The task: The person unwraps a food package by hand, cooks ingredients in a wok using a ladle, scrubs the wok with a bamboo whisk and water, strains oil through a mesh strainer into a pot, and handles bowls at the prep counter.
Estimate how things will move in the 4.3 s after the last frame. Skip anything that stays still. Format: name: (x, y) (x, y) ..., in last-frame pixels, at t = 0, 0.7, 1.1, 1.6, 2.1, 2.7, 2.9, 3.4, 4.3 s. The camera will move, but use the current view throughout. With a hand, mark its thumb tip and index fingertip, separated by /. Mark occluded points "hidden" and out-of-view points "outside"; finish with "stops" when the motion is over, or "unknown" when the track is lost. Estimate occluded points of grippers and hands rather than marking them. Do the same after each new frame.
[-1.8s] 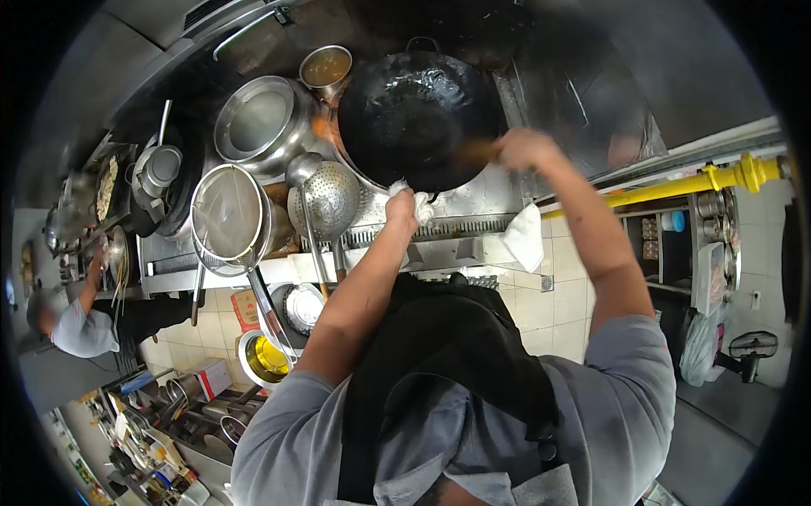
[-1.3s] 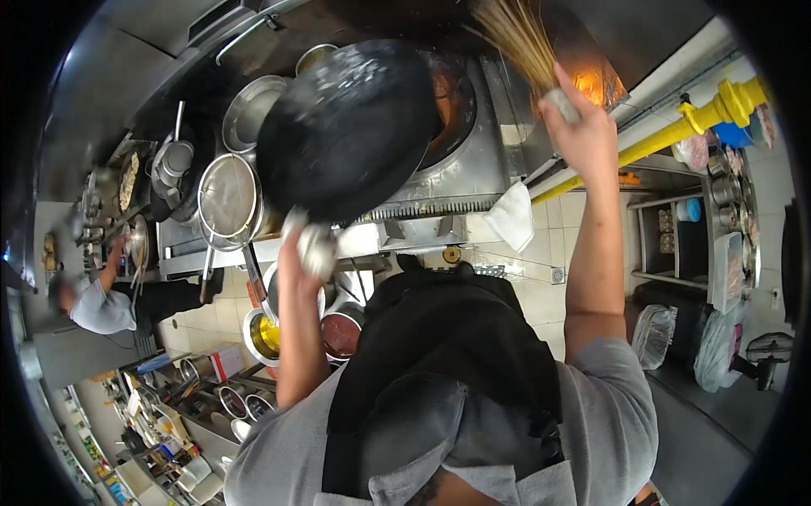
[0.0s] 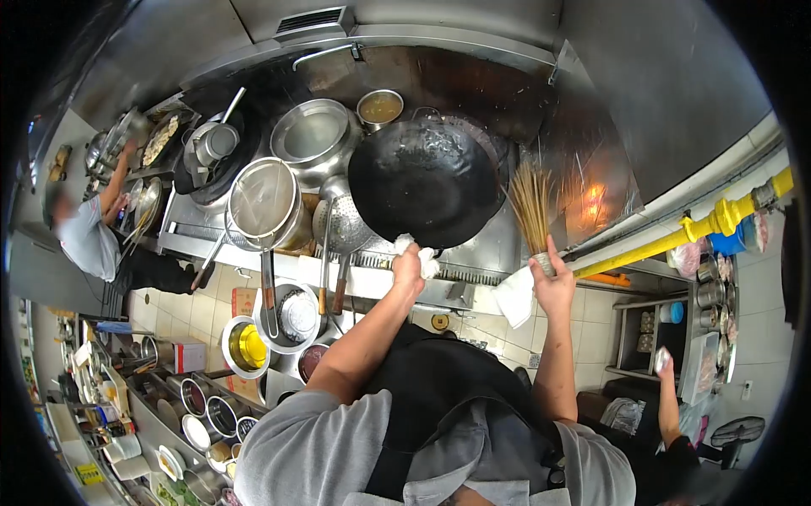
black wok: (424, 183) (445, 171) stops
bamboo whisk brush: (535, 221) (491, 157) (397, 186) (410, 172) (539, 124) (506, 251) stops
crumpled white cloth: (419, 257) (430, 237) (427, 235) (427, 237) (425, 249) (338, 370) (319, 356) (302, 310) (334, 303)
steel ladle with wooden grip: (327, 240) (327, 240) (327, 240) (327, 240) (327, 240) (327, 240) (327, 240) (336, 221) (324, 150)
left hand: (418, 245)/(423, 242) (429, 226)/(429, 237) (427, 228)/(418, 237) (429, 231)/(419, 240) (423, 233)/(428, 247) (340, 366)/(341, 363) (317, 349)/(320, 346) (300, 306)/(305, 301) (339, 300)/(339, 292)
right hand: (533, 260)/(550, 237) (492, 168)/(503, 164) (404, 201)/(405, 185) (416, 192)/(421, 189) (534, 148)/(549, 134) (498, 278)/(507, 259) (415, 299)/(416, 287) (304, 264)/(307, 271) (310, 154)/(310, 163)

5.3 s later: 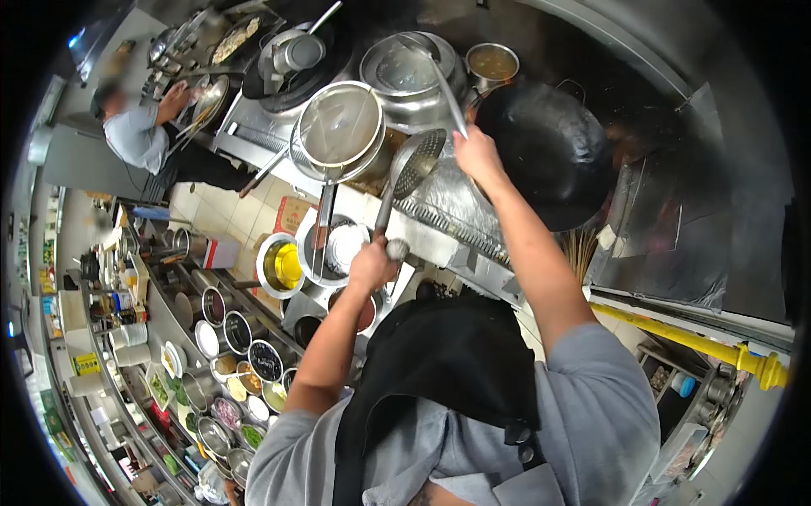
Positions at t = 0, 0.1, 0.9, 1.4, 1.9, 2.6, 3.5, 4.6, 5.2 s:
crumpled white cloth: (395, 252) (397, 256) (385, 280) (386, 281) (382, 285) (389, 278) (373, 285) (367, 292) (376, 296)
steel ladle with wooden grip: (445, 89) (436, 72) (474, 48) (422, 77) (441, 54) (409, 75) (487, 69) (557, 143) (494, 59)
perforated steel skimmer: (417, 163) (415, 163) (421, 187) (417, 188) (415, 191) (411, 187) (425, 192) (414, 197) (417, 198)
left hand: (397, 261)/(382, 245) (401, 266)/(388, 248) (391, 275)/(393, 265) (391, 278)/(395, 271) (388, 281)/(392, 274) (396, 276)/(399, 263) (381, 279)/(386, 276) (372, 287)/(377, 281) (383, 289)/(387, 280)
right hand: (457, 134)/(464, 135) (447, 106)/(448, 110) (493, 55)/(480, 53) (423, 94)/(419, 100) (458, 55)/(448, 59) (411, 92)/(410, 97) (514, 86)/(496, 93) (573, 179)/(552, 185) (508, 90)/(496, 84)

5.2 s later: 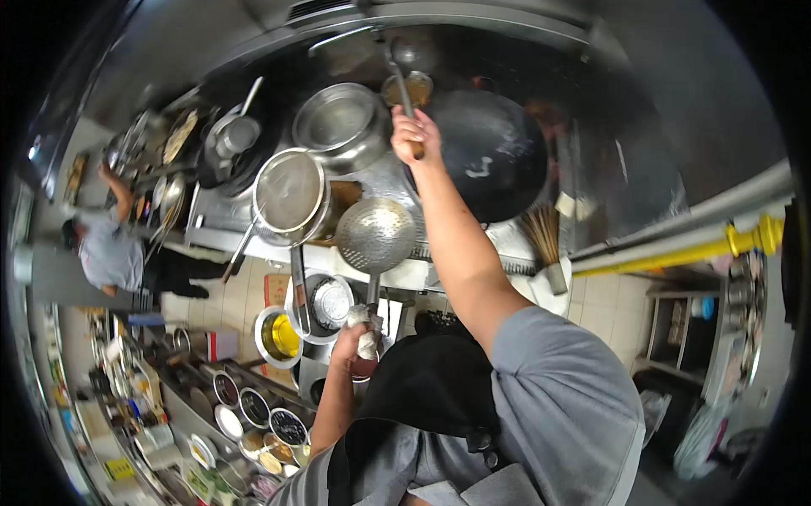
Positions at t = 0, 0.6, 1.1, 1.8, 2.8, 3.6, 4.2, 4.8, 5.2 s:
crumpled white cloth: (364, 333) (365, 306) (351, 305) (343, 316) (353, 323) (348, 296) (356, 320) (427, 352) (426, 365)
steel ladle with wooden grip: (400, 86) (351, 134) (350, 134) (377, 117) (370, 86) (383, 213) (371, 231) stops
perforated steel skimmer: (376, 235) (376, 221) (373, 221) (367, 225) (373, 230) (379, 212) stops
left hand: (367, 324)/(370, 315) (368, 300)/(370, 293) (355, 302)/(362, 300) (347, 316)/(353, 306) (354, 318)/(357, 310) (352, 290)/(365, 288) (359, 320)/(356, 307) (434, 346)/(428, 340) (432, 360)/(428, 357)
right hand: (413, 108)/(399, 108) (349, 154)/(351, 159) (343, 143)/(346, 153) (378, 154)/(395, 154) (365, 91)/(350, 102) (396, 260)/(403, 246) (554, 274)/(562, 263) (557, 219)/(564, 210) (559, 220)/(568, 209)

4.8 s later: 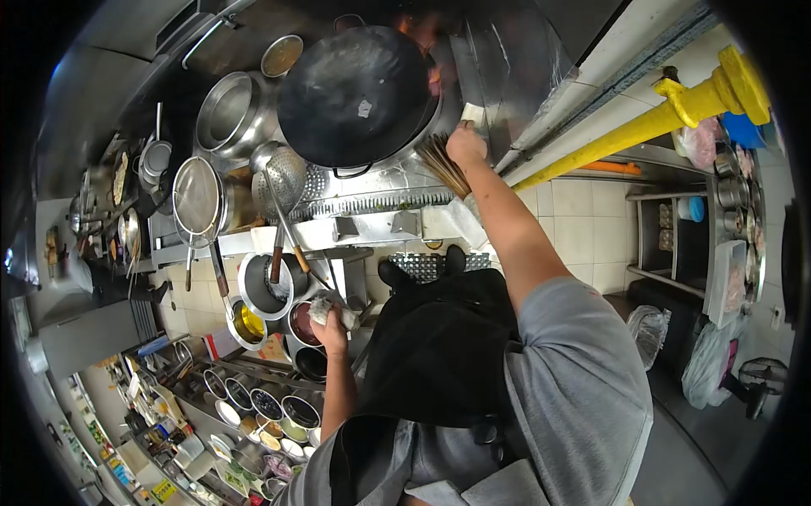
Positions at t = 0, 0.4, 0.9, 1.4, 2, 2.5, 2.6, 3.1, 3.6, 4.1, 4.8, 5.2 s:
bamboo whisk brush: (446, 168) (446, 168) (440, 170) (407, 194) (417, 159) (358, 56) (309, 116) (354, 41) (381, 8) (411, 33) (303, 120) (384, 19)
crumpled white cloth: (329, 312) (335, 323) (334, 314) (278, 319) (247, 279) (320, 178) (317, 174) (332, 172) (316, 175) (316, 180) (311, 175) (320, 179)
left hand: (334, 305)/(329, 300) (338, 319)/(336, 317) (347, 303)/(353, 297) (310, 297)/(314, 291) (288, 256)/(295, 253) (345, 166)/(358, 170) (344, 165)/(356, 168) (350, 169)/(359, 174) (351, 165)/(359, 168) (354, 165)/(362, 168) (354, 166)/(357, 167) (354, 167)/(355, 169)
right hand: (457, 134)/(466, 122) (461, 135)/(474, 120) (438, 198)/(450, 203) (352, 237)/(365, 230) (445, 210)/(465, 184) (364, 81)/(372, 73) (323, 131)/(326, 122) (359, 62)/(367, 55) (379, 32)/(389, 22) (410, 61)/(420, 56) (305, 146)/(311, 128) (369, 45)/(385, 43)

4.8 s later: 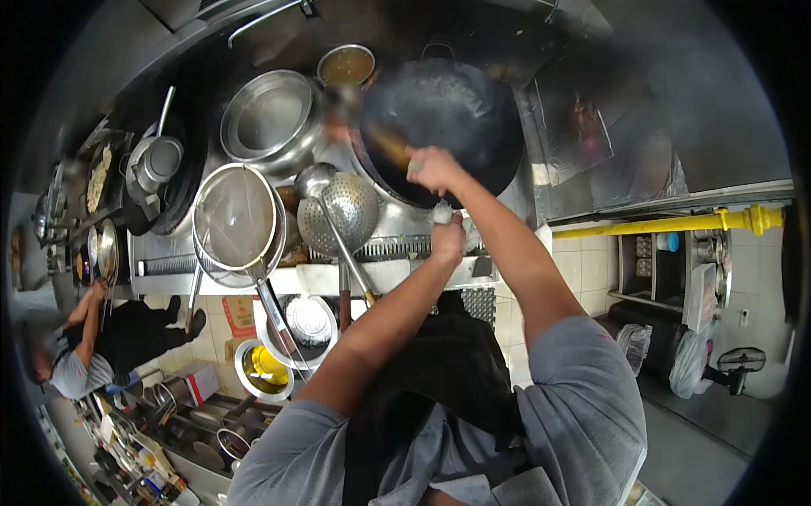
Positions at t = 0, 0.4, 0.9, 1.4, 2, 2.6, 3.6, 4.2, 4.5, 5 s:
bamboo whisk brush: (393, 148) (511, 72) (562, 113) (520, 217) stops
crumpled white cloth: (447, 219) (459, 223) (444, 270) (425, 371) (410, 396) (410, 443) outside outside stops
left hand: (458, 211)/(453, 211) (459, 212)/(451, 212) (455, 260)/(454, 259) (433, 369)/(428, 362) (418, 409)/(400, 396) (408, 447)/(404, 436) outside (436, 423)/(425, 419) (409, 417)/(386, 411) (407, 456)/(399, 454)
right hand: (416, 181)/(415, 162) (518, 101)/(525, 102) (568, 152)/(573, 134) (535, 254)/(539, 234) (406, 397)/(417, 391) (432, 345)/(446, 334) (460, 348)/(468, 337) (332, 349)/(343, 368) (263, 310)/(270, 328) (267, 298)/(273, 305)

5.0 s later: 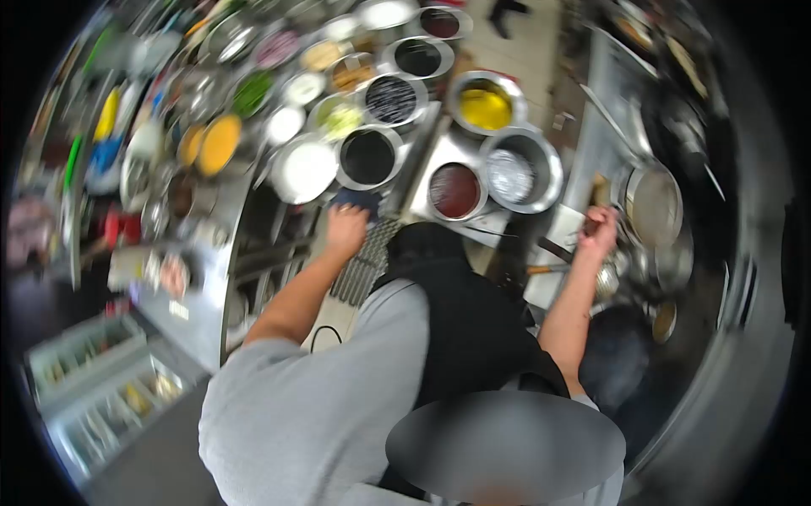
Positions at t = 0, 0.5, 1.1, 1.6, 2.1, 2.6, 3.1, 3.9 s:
stacked wire mesh strainers: (654, 206) (695, 316) (629, 403) (623, 403) (618, 386) (616, 383) (608, 385) (592, 389)
steel oil pot: (626, 202) (626, 202) (623, 205) (615, 201) (640, 215) (667, 265) (652, 329) (665, 363)
dark blue cloth: (356, 204) (489, 177) (641, 167) (631, 164) (658, 176) (698, 235) (691, 321) (697, 373)
left hand: (361, 223)/(365, 214) (515, 168)/(506, 163) (650, 173)/(643, 169) (630, 171)/(627, 161) (659, 188)/(652, 173) (692, 239)/(690, 236) (686, 329)/(690, 319) (691, 379)/(693, 370)
right hand: (611, 208)/(605, 209) (640, 358)/(634, 346) (576, 414)/(573, 402) (573, 411)/(568, 401) (571, 397)/(563, 386) (576, 388)/(569, 383) (568, 392)/(561, 391) (557, 395)/(551, 395)

